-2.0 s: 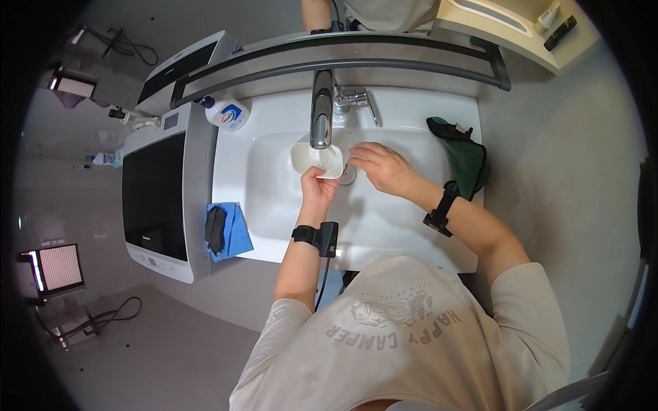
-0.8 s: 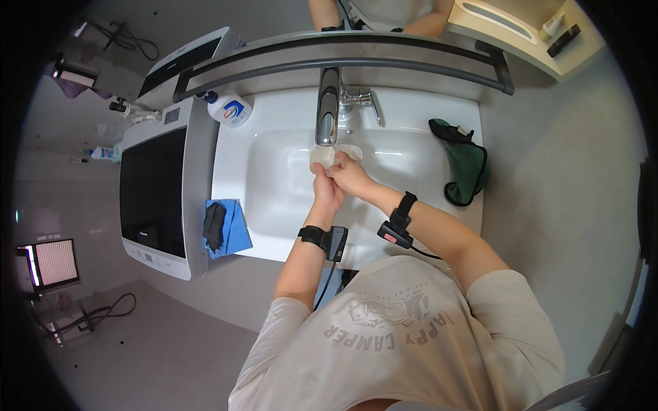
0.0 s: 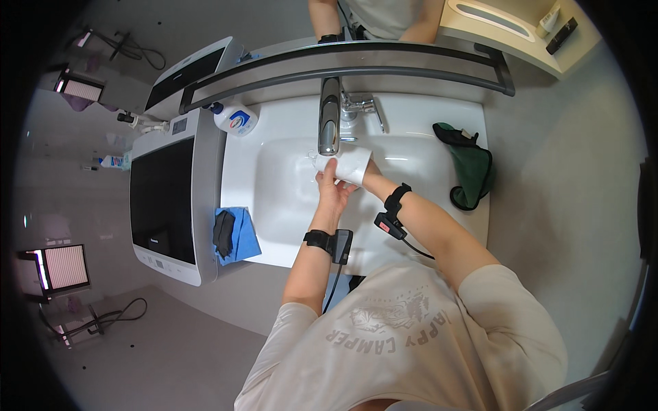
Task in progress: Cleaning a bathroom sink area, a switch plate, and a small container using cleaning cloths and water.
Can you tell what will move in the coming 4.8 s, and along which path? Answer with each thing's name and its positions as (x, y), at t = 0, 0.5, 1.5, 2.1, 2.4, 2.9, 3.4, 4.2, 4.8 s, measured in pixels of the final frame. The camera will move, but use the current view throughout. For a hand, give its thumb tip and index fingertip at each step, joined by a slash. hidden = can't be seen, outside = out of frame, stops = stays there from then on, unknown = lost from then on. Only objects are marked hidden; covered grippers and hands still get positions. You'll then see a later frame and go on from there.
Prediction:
white plastic divided container: (344, 164) (334, 163) (343, 168) (349, 171) (344, 171) (334, 179) (338, 182) (334, 174) (347, 182)
left hand: (330, 157)/(333, 159) (308, 158)/(334, 148) (327, 165)/(355, 158) (342, 163)/(371, 157) (331, 164)/(357, 158) (307, 172)/(325, 165) (316, 173)/(325, 168) (325, 172)/(331, 174) (327, 188)/(320, 172)
right hand: (327, 170)/(336, 165) (360, 156)/(355, 150) (373, 134)/(379, 118) (379, 138)/(381, 118) (373, 142)/(378, 121) (347, 195)/(360, 144) (360, 203)/(349, 156) (346, 177)/(368, 159) (348, 178)/(347, 142)

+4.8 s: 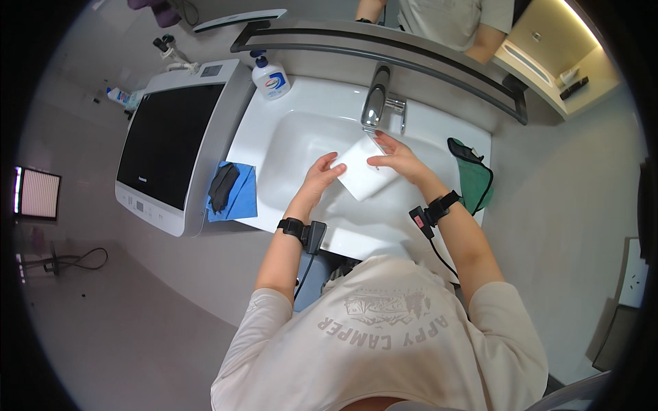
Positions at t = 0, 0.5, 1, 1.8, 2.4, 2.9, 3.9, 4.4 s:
white plastic divided container: (365, 167) (357, 155) (355, 175) (379, 164) (373, 146) (363, 153) (384, 152) (375, 160)
dark gray cloth: (222, 187) (222, 187) (221, 193) (409, 147) (379, 164) (394, 189) (391, 171) (396, 168)
left hand: (347, 166)/(338, 154) (350, 169)/(359, 174) (342, 183)/(351, 182) (372, 163)/(366, 168) (330, 155)/(364, 151) (343, 150)/(361, 157) (362, 154)/(384, 162) (363, 154)/(382, 162)
right hand: (371, 162)/(373, 133) (303, 169)/(291, 156) (227, 189)/(223, 188) (402, 150)/(412, 136) (358, 179)/(353, 159) (417, 168)/(410, 159) (377, 191)/(374, 181) (401, 175)/(396, 169)

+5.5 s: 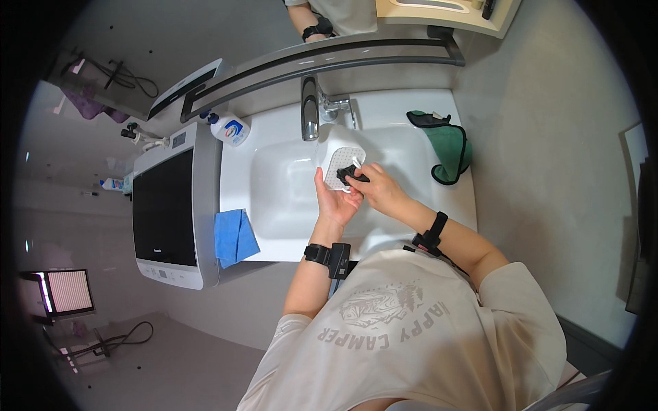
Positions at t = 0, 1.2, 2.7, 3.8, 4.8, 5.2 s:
white plastic divided container: (342, 157) (366, 153) (369, 147) (320, 172) (328, 180) (338, 171)
dark gray cloth: (351, 176) (354, 189) (351, 182) (358, 133) (378, 155) (393, 155)
left hand: (318, 166)/(348, 162) (339, 175)/(346, 174) (339, 171)/(344, 160) (328, 167)/(355, 167) (304, 173)/(340, 153) (339, 193)/(319, 152)
right hand: (362, 187)/(349, 178) (391, 147)/(378, 150) (387, 144)/(383, 137) (350, 135)/(355, 127) (381, 144)/(370, 143) (395, 141)/(384, 141)

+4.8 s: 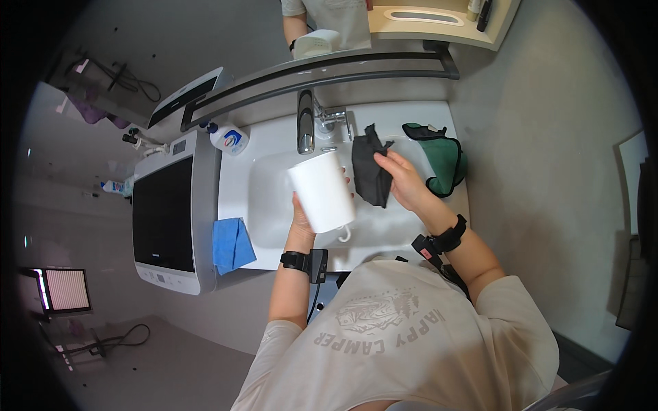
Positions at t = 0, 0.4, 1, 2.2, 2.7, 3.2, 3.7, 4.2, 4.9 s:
white plastic divided container: (322, 191) (332, 183) (333, 192) (342, 183) (337, 183) (329, 210) (323, 195) (311, 189) (321, 191)
dark gray cloth: (371, 167) (386, 168) (406, 129) (346, 194) (338, 181) (316, 199) (354, 179) (350, 175) (349, 216)
left hand: (299, 185)/(335, 165) (332, 205)/(314, 164) (330, 220)/(320, 171) (347, 204)/(321, 163) (335, 216)/(308, 160) (320, 241)/(327, 174) (267, 208)/(293, 168) (276, 204)/(295, 162) (275, 176)/(314, 170)
right hand: (374, 157)/(364, 156) (388, 154)/(378, 154) (406, 129)/(399, 105) (326, 167)/(325, 196) (363, 149)/(350, 147) (344, 220)/(318, 217) (335, 178)/(322, 170) (333, 181)/(320, 170) (352, 211)/(337, 211)

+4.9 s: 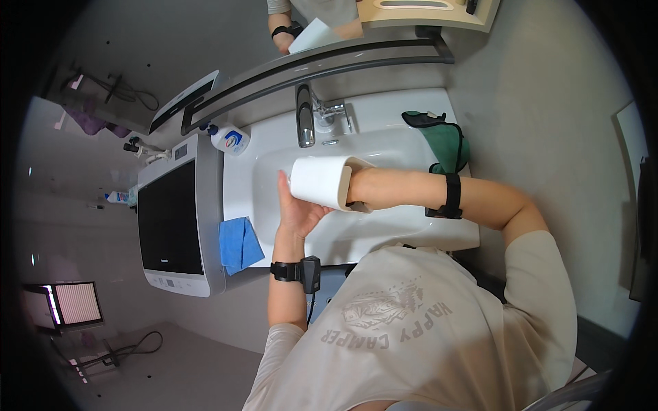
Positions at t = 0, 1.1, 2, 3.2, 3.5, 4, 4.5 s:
white plastic divided container: (327, 183) (359, 183) (332, 199) (358, 177) (360, 180) (346, 182) (332, 194)
dark gray cloth: (357, 206) hidden (398, 144) (362, 199) (362, 211) (358, 199) (337, 179)
left hand: (280, 171)/(319, 162) (332, 180)/(351, 181) (304, 182)/(336, 174) (321, 176)/(343, 174) (327, 174)/(345, 174) (320, 177)/(344, 179) (306, 176)/(335, 174)
right hand: (359, 200)/(344, 202) (363, 206)/(348, 203) (418, 146)/(392, 134) (349, 203)/(335, 199) (362, 209)/(344, 207) (385, 190)/(365, 196) (360, 192)/(345, 181)

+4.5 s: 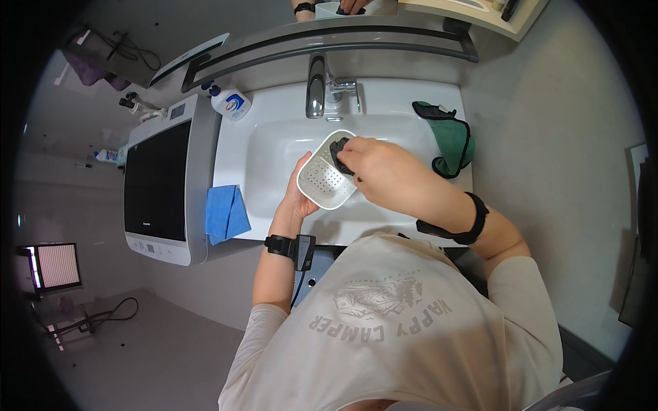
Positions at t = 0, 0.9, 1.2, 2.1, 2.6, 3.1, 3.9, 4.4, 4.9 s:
white plastic divided container: (330, 172) (330, 154) (331, 161) (350, 166) (333, 162) (304, 149) (321, 151) (347, 145) (347, 145)
dark gray cloth: (341, 155) (354, 173) (346, 193) (345, 192) (345, 192) (362, 137) (312, 174) hidden hidden
left hand: (305, 149)/(336, 151) (291, 152)/(315, 137) (289, 147)/(317, 139) (320, 143)/(334, 151) (292, 146)/(315, 142) (270, 149)/(304, 139) (290, 148)/(326, 143) (313, 145)/(345, 143) (312, 146)/(336, 143)
right hand: (363, 172)/(349, 158) (334, 167)/(326, 155) (335, 191)/(323, 185) (340, 186)/(324, 174) (332, 185)/(323, 183) (394, 128)/(366, 114) (333, 178)/(309, 175) (341, 152)/(345, 139) (348, 148)/(350, 139)

